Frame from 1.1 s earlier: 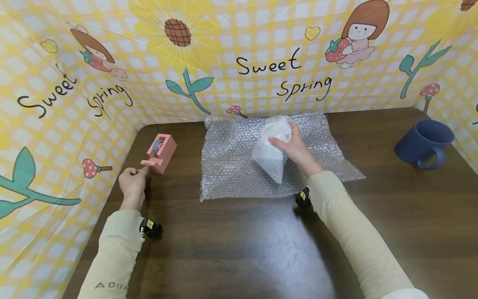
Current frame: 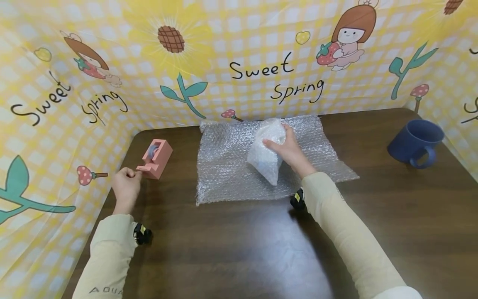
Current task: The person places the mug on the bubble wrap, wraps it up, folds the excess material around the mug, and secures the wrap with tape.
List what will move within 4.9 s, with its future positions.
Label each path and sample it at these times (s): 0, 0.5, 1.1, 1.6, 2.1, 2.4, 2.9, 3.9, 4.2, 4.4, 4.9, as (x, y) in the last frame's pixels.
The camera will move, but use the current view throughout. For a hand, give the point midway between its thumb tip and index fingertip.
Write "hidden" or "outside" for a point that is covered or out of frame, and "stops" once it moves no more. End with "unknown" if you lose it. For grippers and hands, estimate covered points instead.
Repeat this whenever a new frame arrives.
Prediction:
strip of clear tape: (135, 170) (153, 177) (217, 152) (260, 137) (262, 136) (267, 133) (269, 129) stops
left hand: (132, 174) (150, 181) (212, 157) (252, 143) (254, 141) (255, 141) (255, 142) (258, 137) stops
right hand: (267, 131) (266, 132) (267, 132) (267, 131) (267, 127) (264, 134) (265, 127) (274, 123) (273, 124) (270, 128) (268, 130)

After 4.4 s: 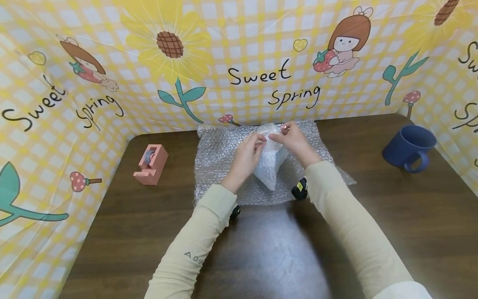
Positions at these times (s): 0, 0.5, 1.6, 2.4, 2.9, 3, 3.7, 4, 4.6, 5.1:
strip of clear tape: (272, 133) (271, 132) (273, 133) (285, 128) (279, 132) stops
left hand: (257, 142) (255, 141) (258, 148) (257, 149) (256, 149) (256, 149) (263, 133) (267, 134) (268, 129) (266, 133)
right hand: (268, 133) (266, 135) (273, 129) (275, 129) (271, 131) (271, 136) (277, 137) stops

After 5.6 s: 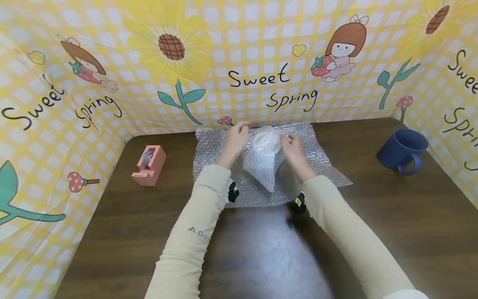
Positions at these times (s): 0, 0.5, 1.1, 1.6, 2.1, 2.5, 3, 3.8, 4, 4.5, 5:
bubble-wrapped white mug: (265, 157) (263, 158) (262, 159) (263, 156) (292, 144) (327, 141) (354, 145) (358, 151) (358, 151) (355, 150) (353, 151)
left hand: (241, 124) (246, 133) (251, 137) (254, 133) (276, 122) (305, 124) (330, 132) (335, 142) (335, 142) (326, 140) (288, 130)
right hand: (277, 135) (275, 144) (267, 136) (269, 133) (294, 119) (320, 115) (345, 119) (351, 128) stops

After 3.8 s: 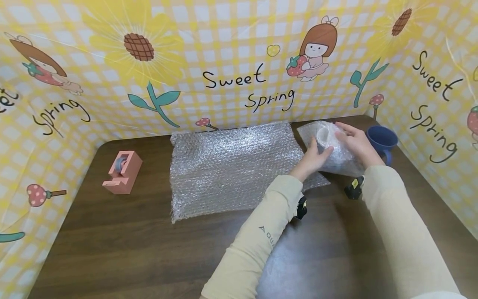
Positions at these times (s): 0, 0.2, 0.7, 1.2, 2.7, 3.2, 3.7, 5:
blue mug: (382, 143) (382, 143) (382, 143) (382, 143) (382, 143) (379, 146) (376, 150) (339, 129)
left hand: (312, 141) (313, 141) (304, 139) (267, 130) (169, 174) (170, 168) stops

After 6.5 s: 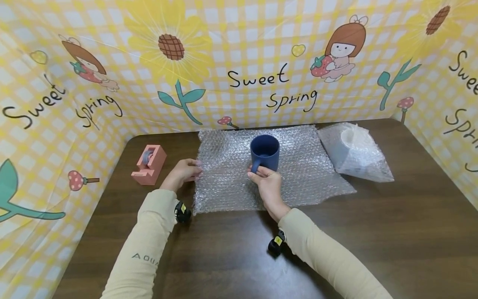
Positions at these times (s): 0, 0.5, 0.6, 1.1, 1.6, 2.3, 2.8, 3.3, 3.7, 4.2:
bubble wrap sheet: (264, 168) (264, 168) (265, 168) (264, 168) (266, 168) (251, 167) (245, 167) (245, 166) (245, 164) (250, 164)
left hand: (194, 167) (193, 166) (193, 166) (193, 164) (192, 160) (190, 158) (190, 157) (198, 147) (200, 142) (226, 143)
right hand: (241, 170) (242, 169) (242, 169) (280, 163) (331, 174) (302, 144) (271, 139) (268, 153) (269, 154) (271, 158)

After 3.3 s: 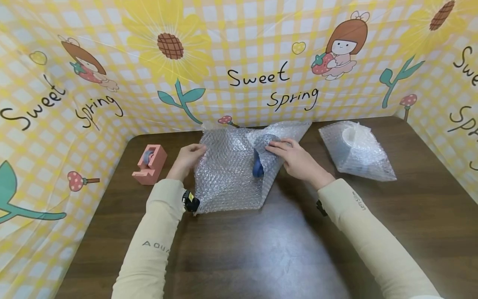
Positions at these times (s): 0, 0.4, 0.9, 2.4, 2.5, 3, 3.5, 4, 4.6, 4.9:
bubble wrap sheet: (246, 165) (245, 163) (250, 164) (262, 165) stops
left hand: (198, 146) (200, 142) (226, 143) (254, 142) (253, 143) (252, 142) (252, 140) stops
right hand: (268, 152) (269, 153) (271, 157) (271, 159) (271, 159) (288, 143) (286, 143) (283, 139) (273, 134) (266, 134)

